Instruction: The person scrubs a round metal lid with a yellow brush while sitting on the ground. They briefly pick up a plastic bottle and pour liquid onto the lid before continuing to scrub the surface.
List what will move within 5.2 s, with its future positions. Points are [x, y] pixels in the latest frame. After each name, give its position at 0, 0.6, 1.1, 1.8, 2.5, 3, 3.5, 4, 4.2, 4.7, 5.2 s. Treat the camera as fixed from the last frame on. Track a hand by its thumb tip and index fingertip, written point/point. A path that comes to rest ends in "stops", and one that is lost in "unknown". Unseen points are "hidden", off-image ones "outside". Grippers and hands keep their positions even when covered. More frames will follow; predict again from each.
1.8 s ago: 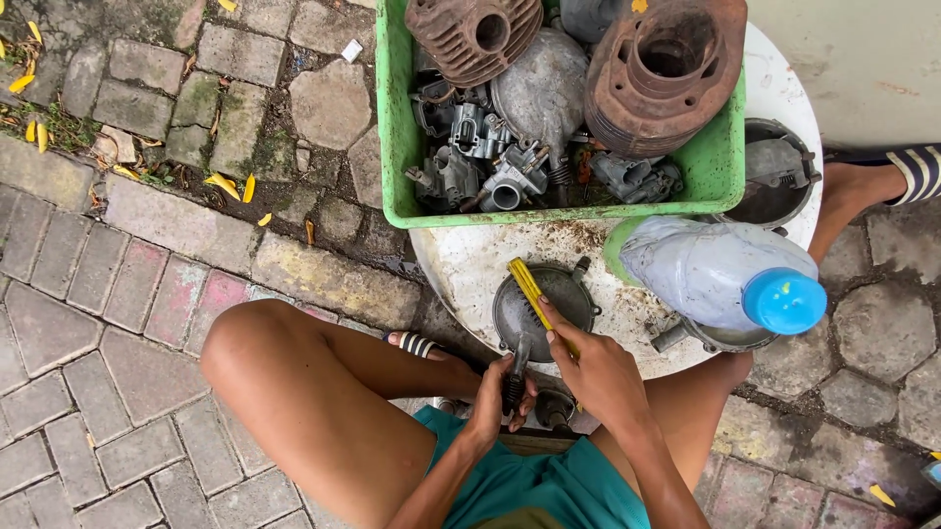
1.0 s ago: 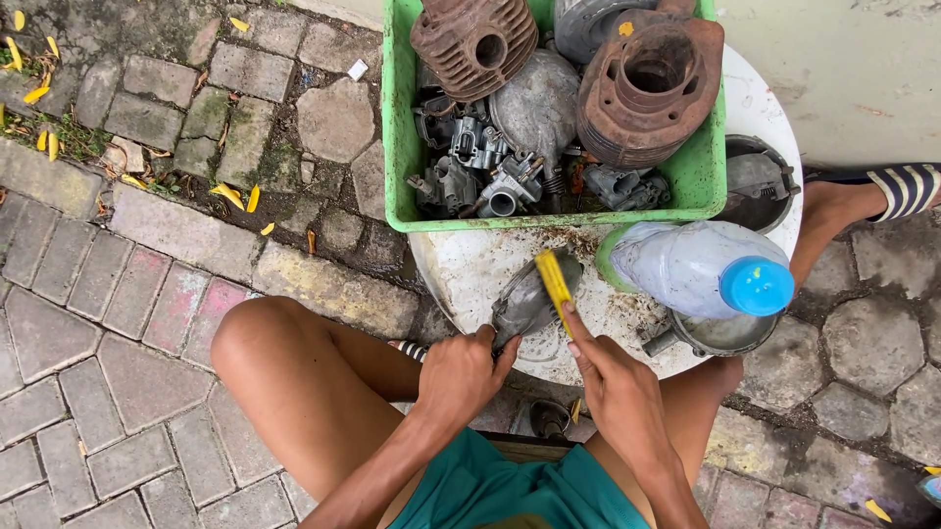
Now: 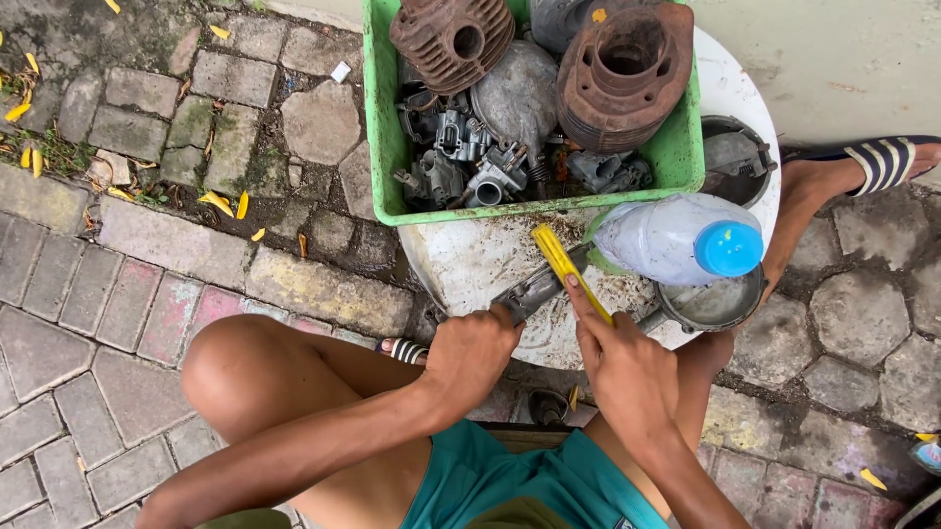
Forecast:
round gray metal lid with hose: [538, 288] [521, 283] [510, 298] [510, 297] [506, 296] [509, 290] [510, 297] [509, 296] [505, 299] [501, 284] [489, 272]
yellow brush: [569, 273] [506, 286] [558, 269] [519, 290] [521, 279] [505, 288] [555, 266] [559, 261] [529, 283] [518, 262] [522, 261]
left hand: [485, 328]/[485, 338] [469, 330]/[462, 344] [487, 349]/[457, 356] [488, 346]/[458, 349] [484, 338]/[457, 335] [485, 339]/[454, 339] [488, 348]/[457, 351] [486, 346]/[457, 350] [484, 348]/[455, 351] [485, 334]/[458, 324] [470, 321]/[451, 318]
right hand: [582, 325]/[572, 280] [524, 340]/[516, 299] [563, 316]/[563, 275] [542, 338]/[535, 306] [538, 320]/[528, 290] [519, 331]/[510, 295] [556, 309]/[560, 272] [564, 300]/[564, 267] [543, 325]/[537, 291] [535, 311]/[530, 275] [538, 312]/[530, 282]

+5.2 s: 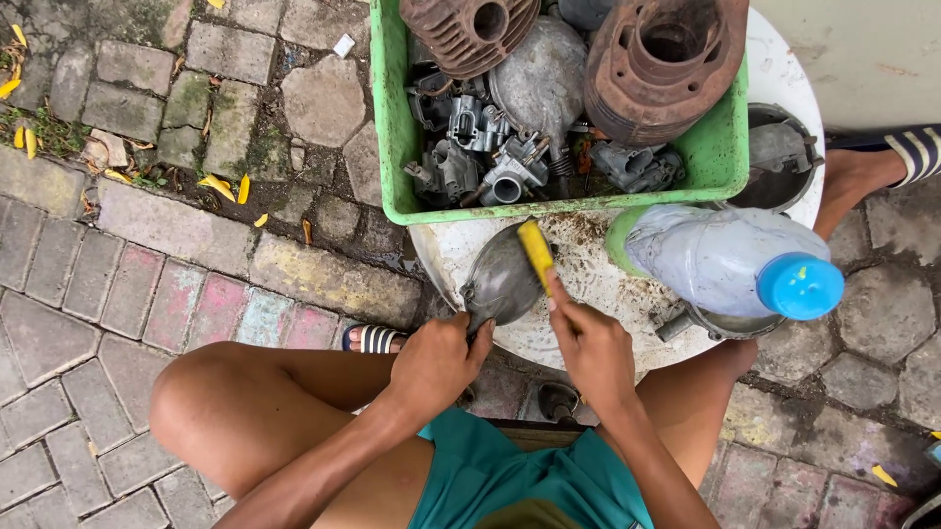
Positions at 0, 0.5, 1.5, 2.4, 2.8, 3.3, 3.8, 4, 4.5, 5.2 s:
round gray metal lid with hose: [506, 275] [504, 272] [512, 281] [513, 283] [517, 284] [516, 290] [515, 290] stops
yellow brush: [543, 264] [516, 295] [515, 313] [505, 317] [505, 310] [554, 317] [559, 304] [559, 302] [563, 306] [571, 296]
left hand: [485, 328]/[465, 322] [483, 326]/[473, 342] [479, 304]/[481, 342] [481, 309]/[488, 350] [482, 311]/[491, 352] [482, 308]/[487, 352] [483, 311]/[490, 352] [484, 313]/[490, 357] [476, 316]/[490, 354] [472, 322]/[491, 356]
right hand: [558, 319]/[550, 286] [534, 340]/[522, 322] [528, 361]/[521, 326] [520, 365]/[508, 327] [521, 356]/[507, 320] [564, 362]/[559, 328] [565, 356]/[571, 320] [567, 355]/[569, 317] [569, 354]/[566, 317] [569, 338]/[570, 298]

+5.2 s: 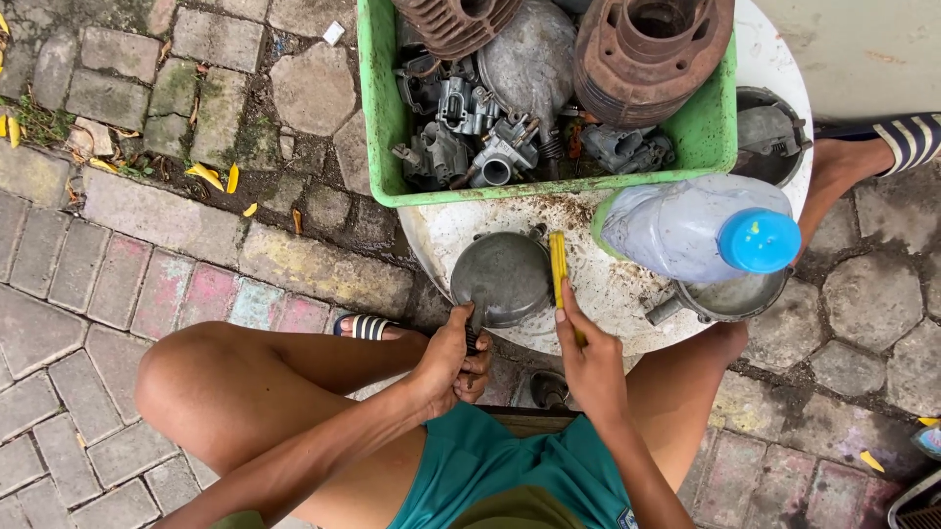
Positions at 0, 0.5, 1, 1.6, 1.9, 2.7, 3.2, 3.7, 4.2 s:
yellow brush: [562, 281] [554, 289] [563, 282] [555, 292] [551, 299] [562, 283] [549, 252] [549, 255] [553, 261]
left hand: [463, 309]/[482, 343] [465, 297]/[472, 345] [471, 302]/[476, 349] [469, 301]/[473, 348] [467, 299]/[474, 348] [467, 295]/[468, 349] [474, 302]/[471, 359] [471, 301]/[464, 356] [472, 305]/[459, 357]
right hand: [560, 324]/[561, 283] [550, 338]/[558, 298] [557, 325]/[568, 286] [550, 339]/[557, 298] [550, 349]/[554, 306] [572, 320]/[562, 281] [557, 284]/[552, 250] [567, 288]/[547, 255] [567, 300]/[553, 261]

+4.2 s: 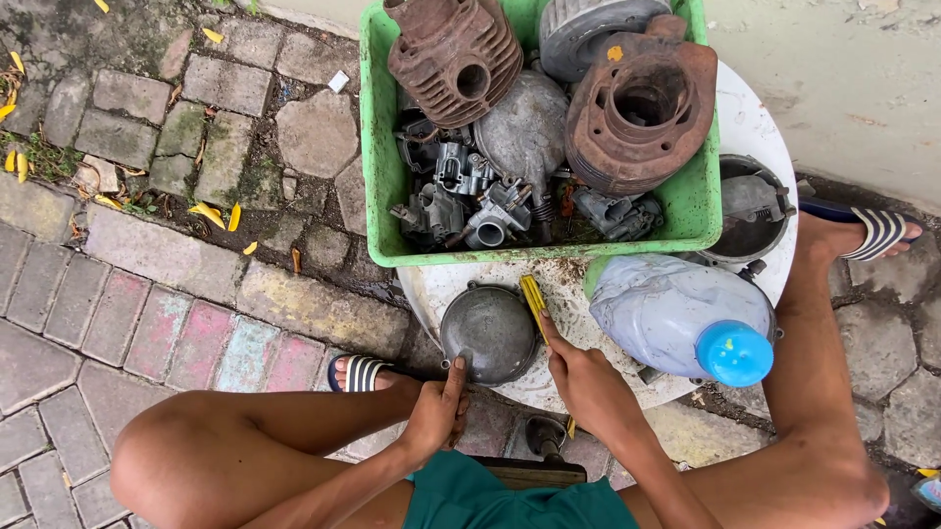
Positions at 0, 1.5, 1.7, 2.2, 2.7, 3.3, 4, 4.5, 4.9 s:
yellow brush: [541, 316] [540, 303] [536, 301] [541, 317] [535, 308] [539, 309] [533, 303] [530, 298] [535, 307]
left hand: [461, 357]/[447, 410] [461, 353]/[454, 411] [459, 353]/[453, 410] [460, 353]/[451, 409] [461, 355]/[456, 413] [463, 357]/[464, 416] [465, 359]/[464, 419] stops
right hand: [554, 356]/[542, 315] [551, 344]/[543, 300] [544, 342]/[537, 296] [550, 353]/[540, 314] [547, 345]/[536, 307] [550, 356]/[540, 321] [544, 343]/[535, 309] [544, 339]/[532, 305] [546, 353]/[538, 314]

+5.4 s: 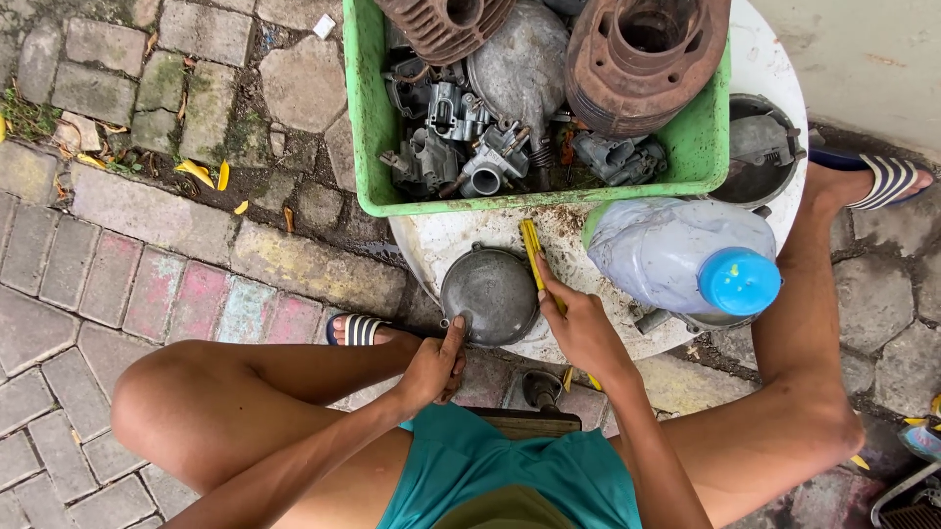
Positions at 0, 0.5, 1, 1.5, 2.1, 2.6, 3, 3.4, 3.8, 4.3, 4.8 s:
round gray metal lid with hose: [490, 295] [491, 294] [499, 291] [508, 292] [517, 306] [531, 313] [534, 307] [520, 307] stops
yellow brush: [540, 264] [529, 254] [548, 288] [531, 280] [563, 291] [592, 314] [535, 357] [568, 305] [550, 315] [586, 326] [582, 313]
left hand: [462, 317]/[460, 379] [462, 315]/[464, 377] [473, 336]/[447, 350] [494, 334]/[449, 343] [509, 347]/[462, 365] [514, 363]/[470, 376] [510, 357]/[470, 373] [511, 351]/[464, 373] [509, 354]/[463, 371] [517, 358]/[468, 375] [503, 359]/[461, 373]
right hand: [543, 307]/[536, 267] [535, 296]/[526, 263] [553, 336]/[555, 286] [547, 335]/[539, 285] [579, 352]/[572, 303] [601, 372]/[599, 324] [556, 407]/[544, 362] [574, 361]/[580, 321] [559, 367]/[558, 326] [591, 376]/[592, 331] [586, 359]/[589, 323]

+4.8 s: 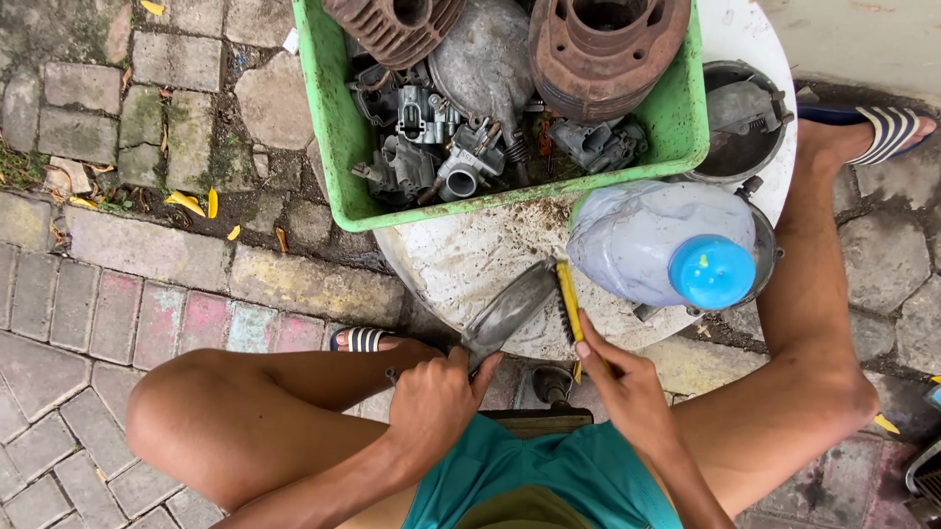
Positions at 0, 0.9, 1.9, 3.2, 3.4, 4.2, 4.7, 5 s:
round gray metal lid with hose: [510, 309] [492, 332] [464, 295] [478, 295] [480, 296] [475, 295] [478, 293] [478, 282]
yellow brush: [572, 307] [560, 330] [520, 317] [506, 253] [527, 273] [518, 275] [530, 301] [529, 291]
left hand: [497, 361]/[456, 380] [472, 385]/[442, 396] [448, 341]/[438, 376] [446, 321]/[428, 364] [446, 321]/[428, 364] [445, 318]/[427, 362] [443, 317]/[428, 360] [452, 312]/[448, 354]
right hand: [580, 355]/[581, 316] [564, 367]/[562, 327] [525, 354]/[520, 317] [514, 279]/[506, 263] [543, 294]/[535, 283] [518, 315]/[518, 283] [524, 346]/[534, 314] [524, 334]/[534, 302]

